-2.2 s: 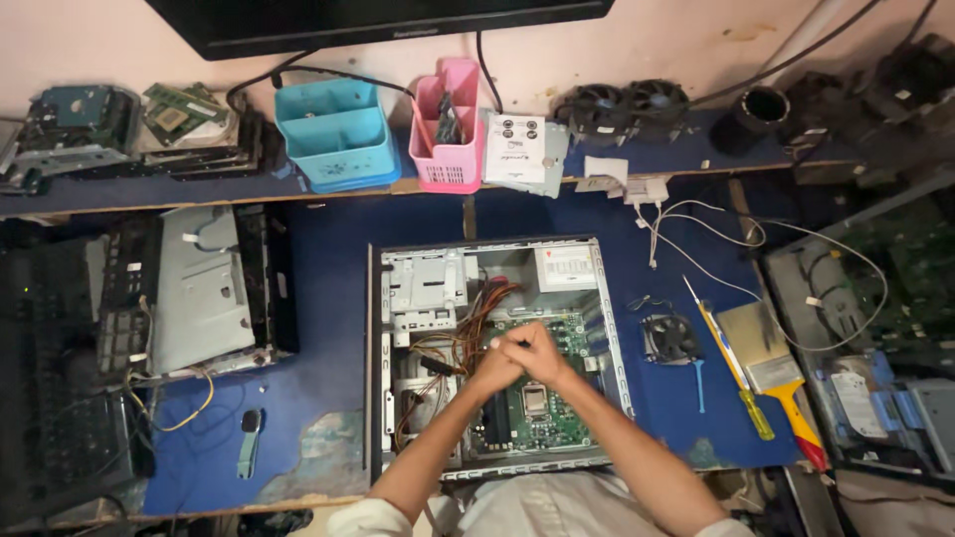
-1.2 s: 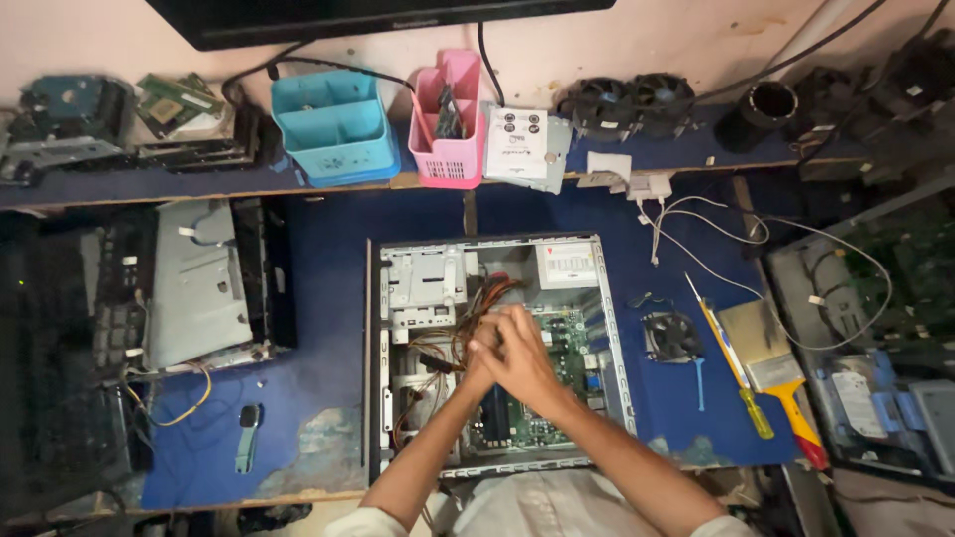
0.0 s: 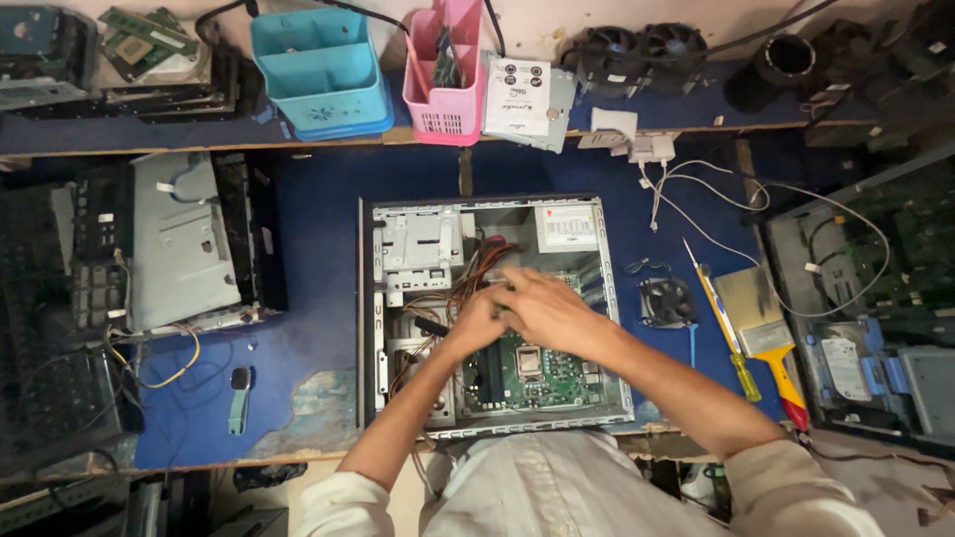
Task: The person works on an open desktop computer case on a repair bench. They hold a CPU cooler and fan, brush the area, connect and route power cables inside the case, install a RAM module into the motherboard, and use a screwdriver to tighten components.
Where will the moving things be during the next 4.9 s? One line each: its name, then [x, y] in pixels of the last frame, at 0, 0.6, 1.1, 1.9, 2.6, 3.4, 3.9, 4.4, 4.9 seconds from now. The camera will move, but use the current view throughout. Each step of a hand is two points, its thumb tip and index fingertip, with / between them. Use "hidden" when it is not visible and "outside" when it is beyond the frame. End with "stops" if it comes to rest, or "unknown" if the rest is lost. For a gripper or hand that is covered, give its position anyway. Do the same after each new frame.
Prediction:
green-handled screwdriver: [503, 309] [508, 308] [503, 319] [506, 317] [506, 316] [507, 315] [519, 314] [540, 312] [628, 288]
left hand: [517, 315]/[521, 295] [521, 315]/[518, 303] [519, 322]/[518, 302] [522, 321]/[521, 299] [522, 322]/[524, 308] [508, 325]/[510, 298] [495, 326]/[506, 304] [513, 327]/[508, 308] [523, 313]/[519, 310]
right hand: [506, 316]/[498, 294] [516, 315]/[509, 296] [509, 328]/[501, 308] [521, 327]/[511, 307] [521, 330]/[502, 316] [514, 324]/[501, 307] [519, 328]/[510, 309] [537, 319]/[528, 299] [599, 281]/[599, 267]

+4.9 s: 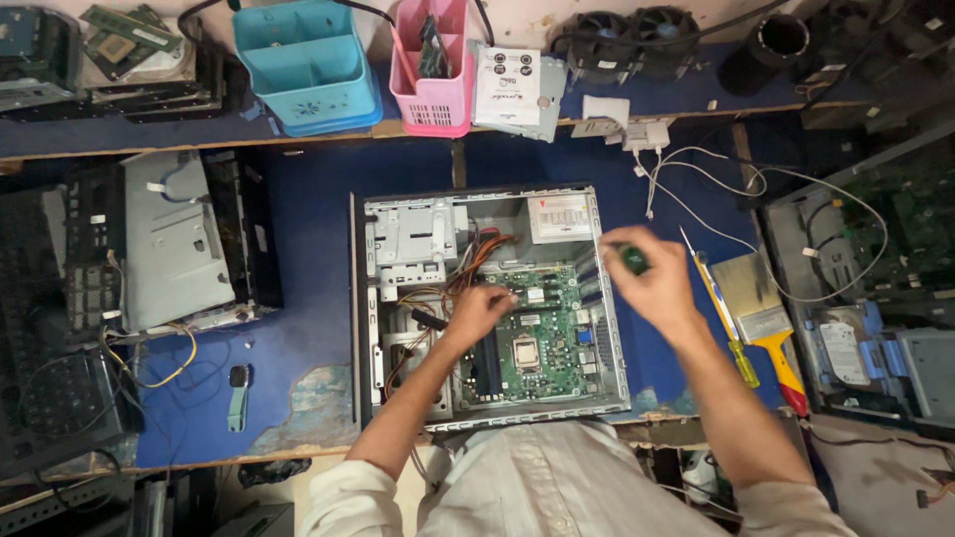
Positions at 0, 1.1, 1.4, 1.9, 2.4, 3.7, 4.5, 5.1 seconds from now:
green-handled screwdriver: [624, 264] [626, 278] [647, 283] [704, 299] [563, 416] [467, 475] [437, 505] hidden
left hand: [521, 295]/[516, 292] [511, 322]/[512, 310] [500, 331]/[504, 322] [496, 339]/[500, 331] [490, 404]/[489, 401] [479, 371]/[488, 363] [436, 383]/[458, 384] outside/[425, 534]
right hand: [595, 258]/[594, 244] [614, 276]/[619, 269] [614, 277]/[618, 281] [676, 285]/[665, 294] [541, 419]/[545, 422] [447, 493]/[454, 486] [410, 528]/[427, 511] [410, 530]/[410, 524]

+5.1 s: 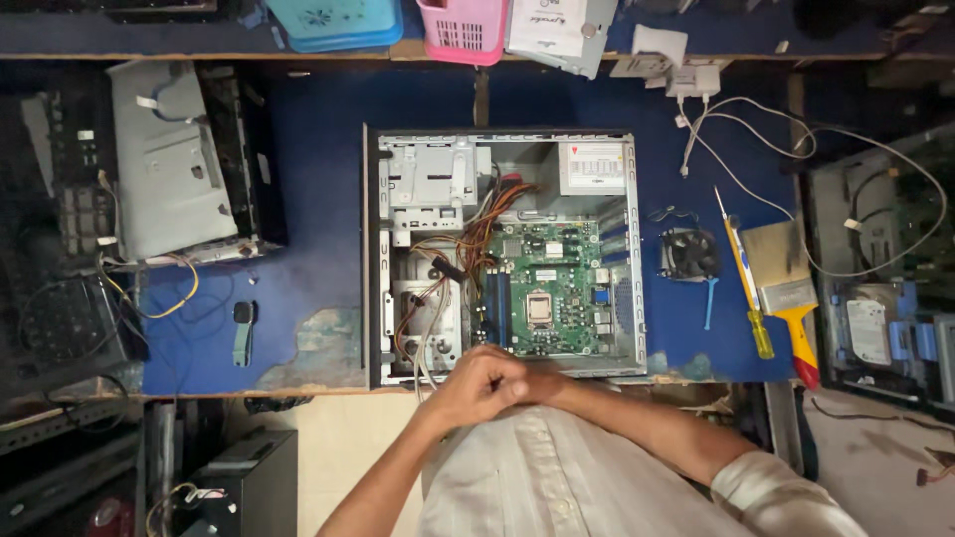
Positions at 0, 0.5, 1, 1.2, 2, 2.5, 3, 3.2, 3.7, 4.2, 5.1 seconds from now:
green-handled screwdriver: hidden hidden hidden [468, 383] [466, 389] [468, 416] [461, 427] [463, 425] [448, 404] [454, 428] [432, 445]
left hand: [527, 384]/[495, 384] [531, 406]/[510, 389] [465, 358]/[474, 356] [461, 351]/[470, 353] [435, 370]/[455, 355] [411, 394]/[442, 374] [403, 411]/[433, 389] [404, 406]/[426, 401] [406, 377]/[418, 392] [439, 428]/[453, 404] [443, 451]/[447, 426]
right hand: [468, 392]/[468, 387] [469, 384]/[457, 365] [449, 377]/[455, 349] [448, 375]/[451, 353] [447, 382]/[450, 361] [448, 422]/[459, 422] [445, 439]/[454, 437] [444, 434]/[453, 433] [435, 436]/[445, 427] [435, 443]/[453, 416] [440, 462]/[447, 449]

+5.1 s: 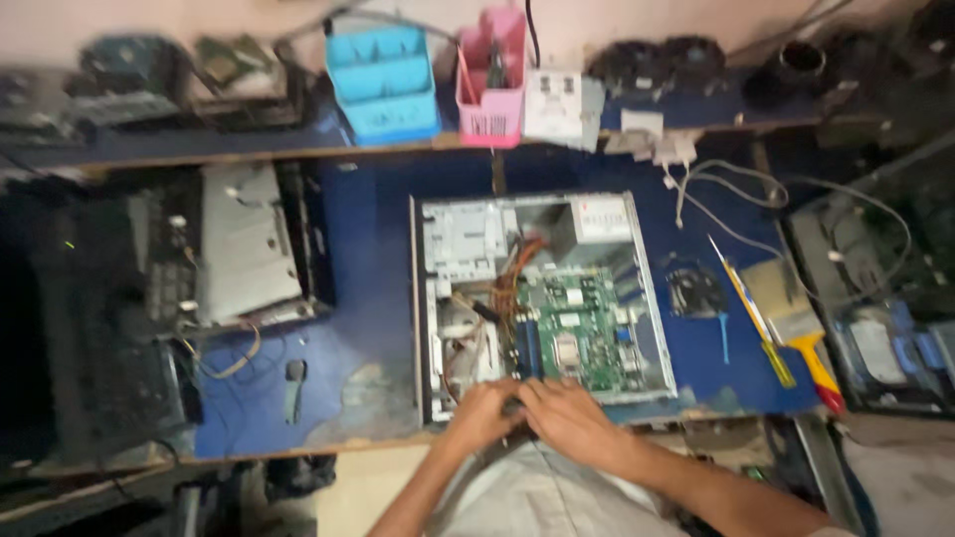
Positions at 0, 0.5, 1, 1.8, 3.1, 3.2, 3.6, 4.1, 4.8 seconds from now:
green-handled screwdriver: [515, 404] [521, 411] [521, 410] [534, 385] [523, 390] [521, 391] [510, 392] [498, 397] [490, 392]
left hand: [523, 413]/[524, 392] [527, 424]/[531, 401] [528, 422]/[531, 391] [526, 403]/[531, 380] [501, 372]/[509, 367] [500, 373]/[508, 367] [492, 375]/[499, 370] [482, 375]/[488, 371] [472, 377]/[480, 372]
right hand: [526, 413]/[530, 401] [531, 426]/[542, 410] [536, 426]/[536, 408] [533, 400]/[528, 377] [531, 409]/[524, 388] [528, 409]/[522, 388] [513, 411]/[509, 390] [500, 414]/[495, 395] [495, 409]/[488, 387]

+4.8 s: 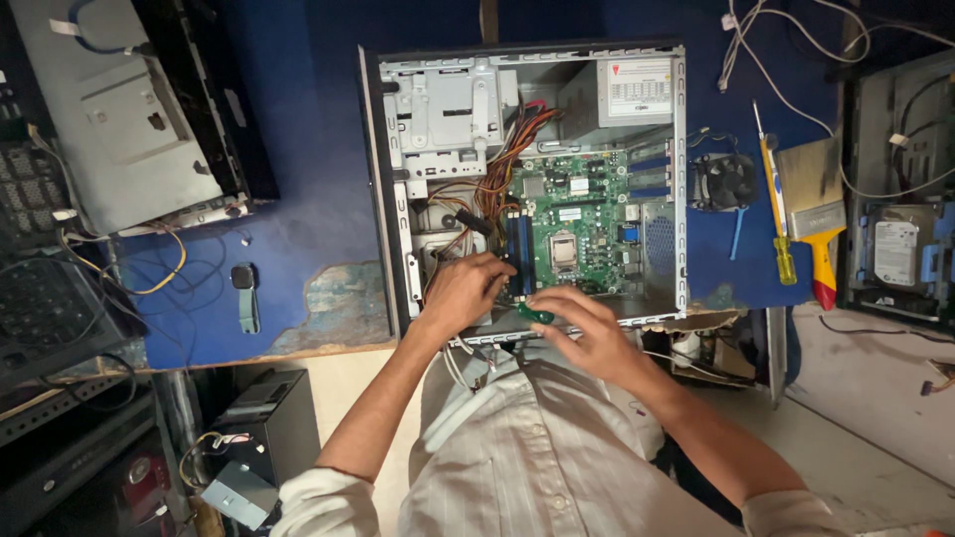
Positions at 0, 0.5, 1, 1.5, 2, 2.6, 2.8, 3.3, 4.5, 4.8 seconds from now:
green-handled screwdriver: [533, 310] [549, 295] [527, 291] [527, 291] [522, 291] [520, 290] [522, 291] [533, 299] [621, 272] [691, 219]
left hand: [500, 280]/[509, 273] [481, 280]/[499, 270] [479, 274]/[494, 264] [478, 272]/[494, 262] [474, 272]/[490, 263] [473, 271]/[488, 262] [472, 270]/[488, 261] [473, 265]/[485, 258] [580, 203]/[617, 200] [611, 196]/[634, 171]
right hand: [538, 328]/[532, 306] [563, 311]/[560, 289] [536, 306]/[528, 284] [539, 305]/[531, 283] [530, 305]/[522, 286] [528, 304]/[521, 284] [529, 305]/[521, 284] [547, 321]/[543, 300] [611, 271]/[609, 249] [672, 208]/[673, 198]

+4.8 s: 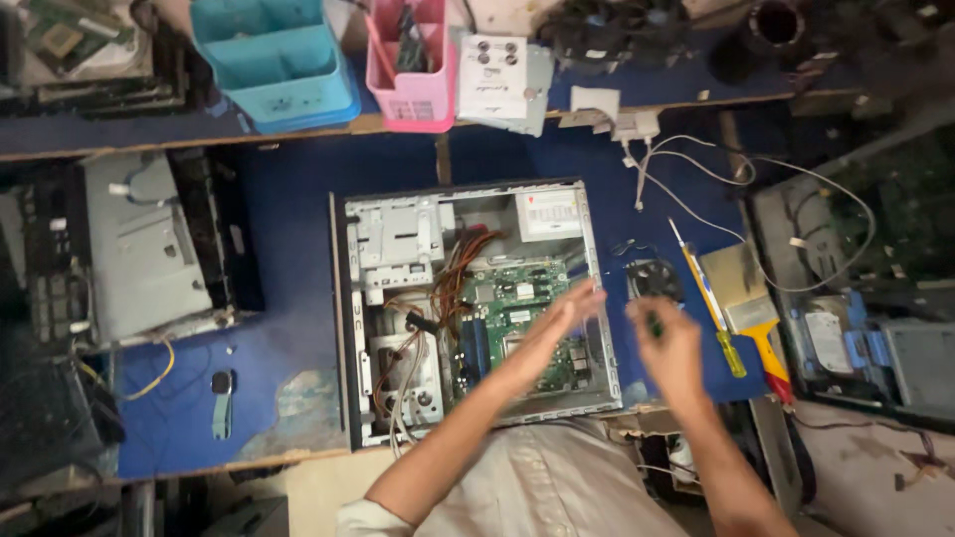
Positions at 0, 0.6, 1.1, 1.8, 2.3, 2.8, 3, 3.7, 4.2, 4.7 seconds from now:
green-handled screwdriver: [654, 324] [676, 368] [773, 290] [561, 318] [535, 308] [500, 313] [495, 313] [482, 309] [459, 301] [462, 299]
bundle of multicolored power cables: [449, 277] [455, 277] [458, 277] [458, 289] [451, 290] [445, 291] [441, 290] [437, 286] [432, 285] [429, 284]
left hand: [565, 304]/[588, 283] [466, 310]/[461, 307] [458, 306]/[458, 305] [473, 267]/[479, 254] [442, 316]/[448, 304] [418, 325]/[427, 289] [413, 324]/[423, 285] [409, 317]/[419, 282] stops
right hand: [632, 314]/[632, 306] [610, 302]/[617, 283] [858, 263]/[829, 249] [548, 320]/[546, 314] [521, 309]/[520, 304] [487, 314]/[487, 310] [484, 314]/[483, 309] [467, 312]/[469, 305] [439, 302]/[447, 296] [442, 299]/[449, 294]

